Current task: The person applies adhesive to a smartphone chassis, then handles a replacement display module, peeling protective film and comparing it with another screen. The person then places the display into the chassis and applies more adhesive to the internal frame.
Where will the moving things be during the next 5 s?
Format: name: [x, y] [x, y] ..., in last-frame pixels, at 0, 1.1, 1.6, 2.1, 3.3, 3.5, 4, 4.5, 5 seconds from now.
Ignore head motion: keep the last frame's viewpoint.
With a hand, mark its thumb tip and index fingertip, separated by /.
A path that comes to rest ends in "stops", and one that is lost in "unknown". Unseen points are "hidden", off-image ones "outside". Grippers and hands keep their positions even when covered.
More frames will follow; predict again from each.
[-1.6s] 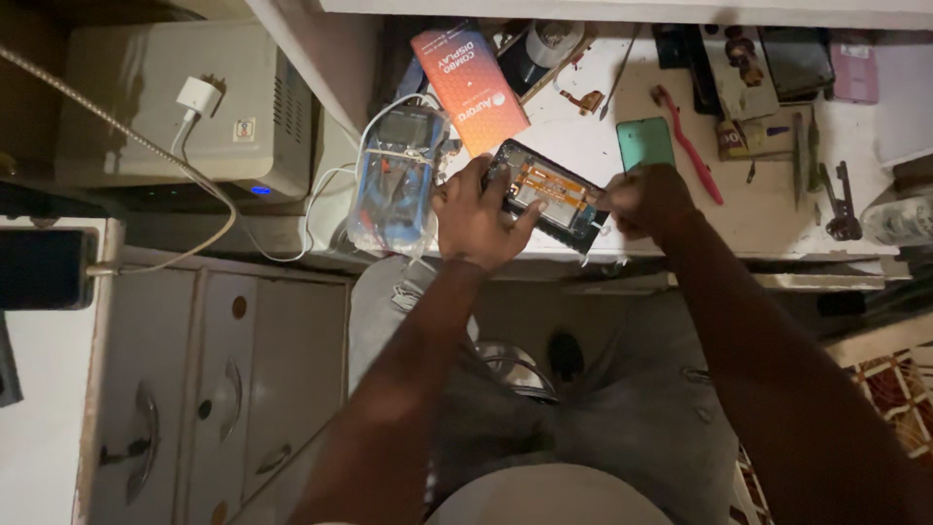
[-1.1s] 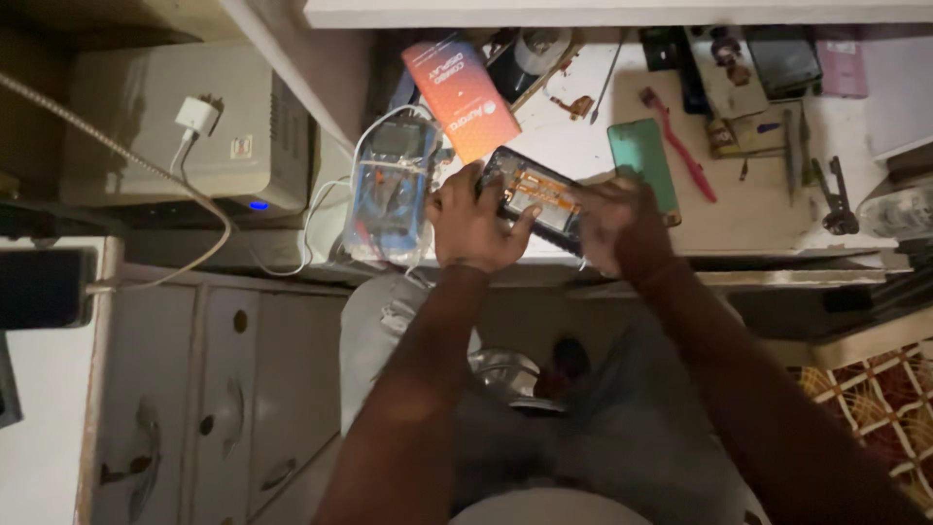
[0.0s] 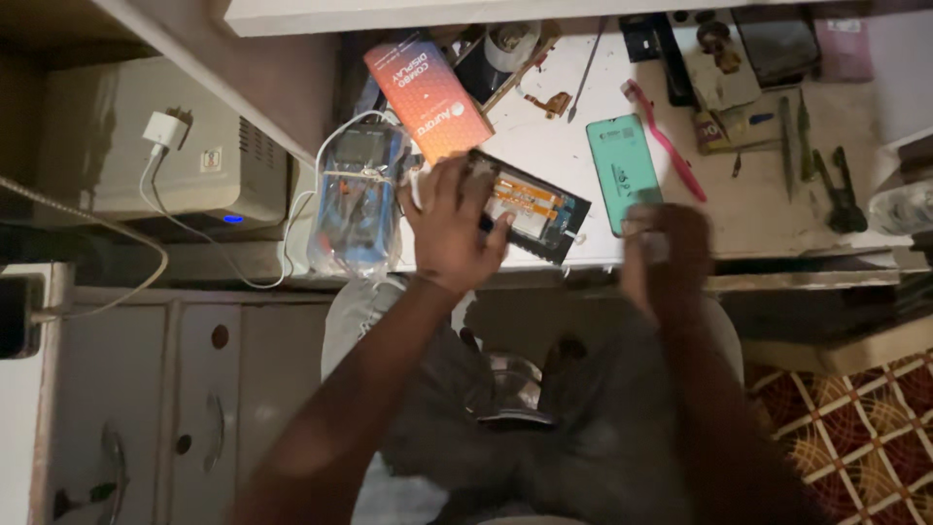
yellow glue tube with blue nozzle: [725, 130] [725, 171] [539, 317] [533, 317] [559, 330] [556, 331] [634, 267] [611, 203] [589, 201]
small blue glue cap: [761, 118] hidden [535, 265] [537, 277] [532, 307] [526, 317] hidden hidden hidden
left hand: [507, 220]/[488, 174] [534, 209]/[555, 190] [537, 301]/[544, 299] [529, 316]/[532, 294] [526, 306]/[529, 293] [523, 305]/[511, 311] [518, 261]/[509, 260] [571, 264]/[551, 215] [561, 276]/[555, 218]
right hand: [637, 226]/[653, 212] [734, 216]/[733, 204] [554, 354]/[555, 326] [546, 342]/[543, 333] [570, 328]/[576, 323] [567, 332]/[572, 326] [657, 265]/[652, 260] [623, 207]/[619, 200] [600, 201]/[592, 191]

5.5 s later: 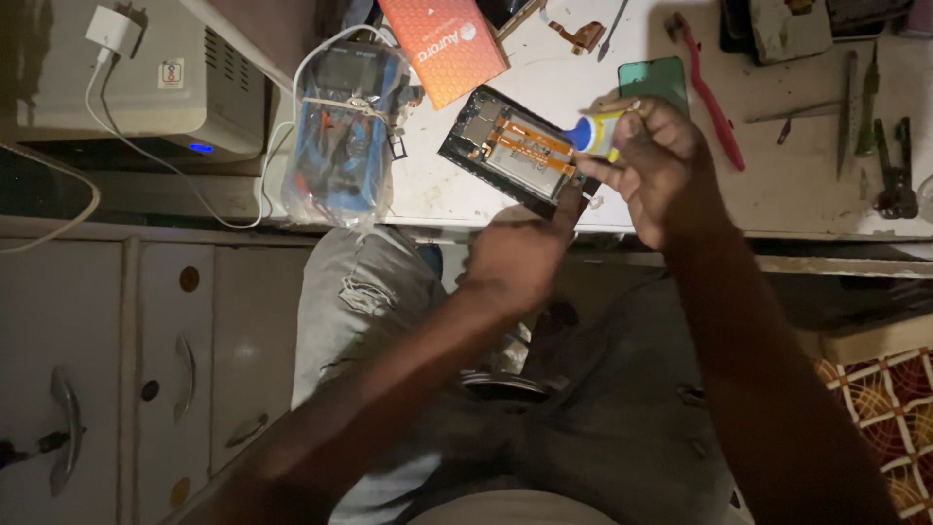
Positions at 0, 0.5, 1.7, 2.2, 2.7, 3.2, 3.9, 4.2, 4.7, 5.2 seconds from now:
yellow glue tube with blue nozzle: [601, 133] [569, 115] [609, 127] [615, 146] [601, 156] [595, 159] stops
left hand: [543, 242]/[568, 180] [556, 230]/[566, 186] [566, 232]/[578, 203] [567, 221]/[567, 173] [557, 232]/[564, 194] [560, 230]/[566, 184] stops
right hand: [627, 115]/[604, 116] [598, 99]/[578, 96] [635, 113]/[619, 114] [626, 140]/[617, 134] [600, 157]/[600, 142] [602, 159]/[598, 150] [615, 149]/[599, 155] stops

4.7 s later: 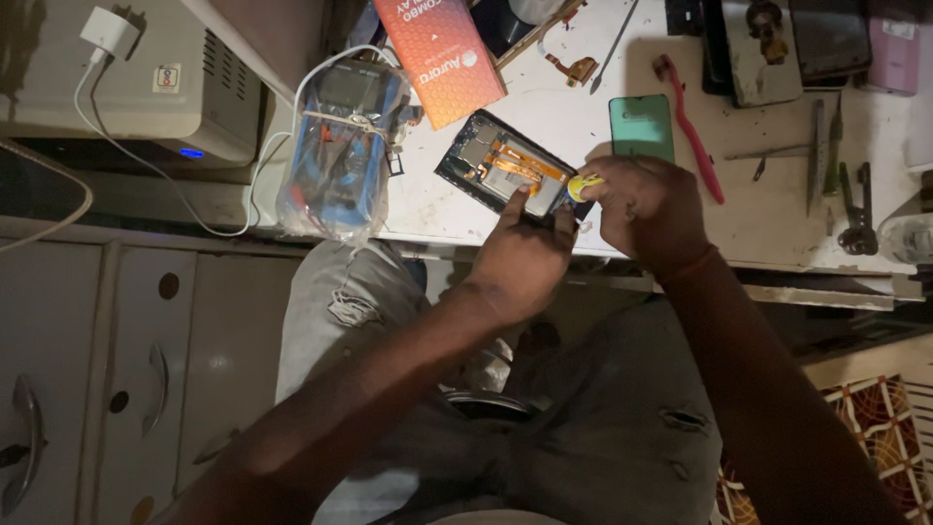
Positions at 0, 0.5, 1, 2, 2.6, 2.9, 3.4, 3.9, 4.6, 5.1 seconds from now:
yellow glue tube with blue nozzle: [583, 187] [584, 185] [588, 183] [606, 344] [712, 421] [739, 459] [744, 473] [728, 446] [688, 312] [696, 295]
small blue glue cap: hidden hidden hidden [463, 297] [571, 377] [597, 443] [611, 452] [595, 410] [576, 227] [579, 223]
left hand: [546, 259]/[558, 209] [548, 257]/[559, 203] [543, 260]/[556, 209] [436, 245]/[469, 298] [574, 409]/[589, 351] [591, 483]/[619, 420] [602, 488]/[629, 427] [592, 442]/[622, 380] [576, 245]/[588, 210] [576, 235]/[592, 210]
right hand: [603, 181]/[591, 179] [603, 176]/[590, 177] [603, 174]/[594, 176] [632, 346]/[622, 298] [697, 441]/[709, 371] [738, 491]/[733, 412] [744, 501]/[740, 421] [711, 460]/[728, 402] [654, 312]/[689, 275] [665, 304]/[697, 268]

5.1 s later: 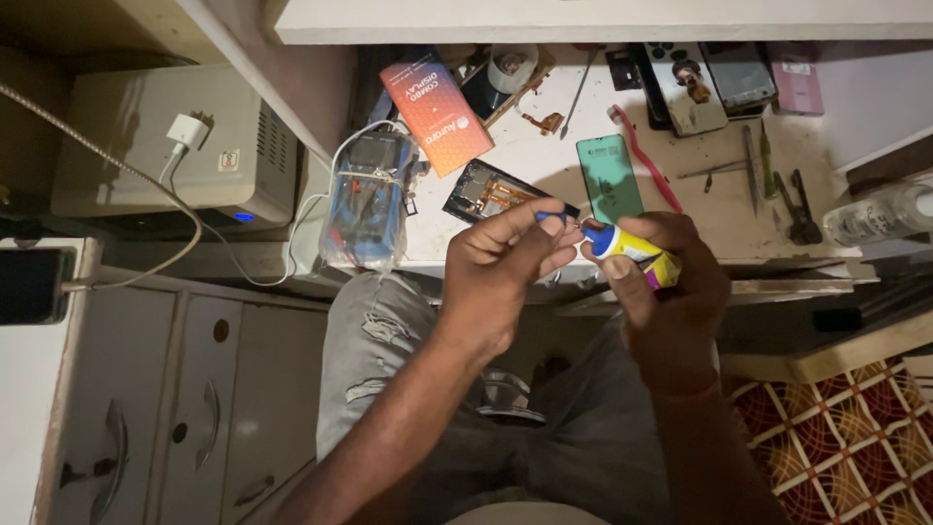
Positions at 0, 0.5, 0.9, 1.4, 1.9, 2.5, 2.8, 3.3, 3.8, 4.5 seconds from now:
yellow glue tube with blue nozzle: [631, 249] [638, 249] [637, 250] [636, 255] [634, 254] [639, 258] [635, 263] [642, 264] [641, 264] [618, 263]
small blue glue cap: [550, 217] [555, 215] [555, 219] [556, 222] [556, 220] [561, 222] [558, 229] [563, 229] [562, 229] [570, 240]
left hand: [547, 225]/[558, 207] [557, 226]/[564, 205] [555, 231]/[565, 209] [559, 234]/[565, 210] [557, 238]/[565, 212] [559, 239]/[570, 211] [557, 243]/[570, 217] [560, 242]/[576, 215] [559, 242]/[576, 215] [569, 252]/[581, 228]
right hand: [612, 259]/[629, 231] [619, 258]/[630, 228] [624, 259]/[632, 228] [621, 263]/[632, 229] [618, 263]/[638, 232] [628, 261]/[638, 230] [629, 260]/[631, 234] [640, 269]/[641, 233] [638, 270]/[640, 231] [611, 264]/[612, 237]

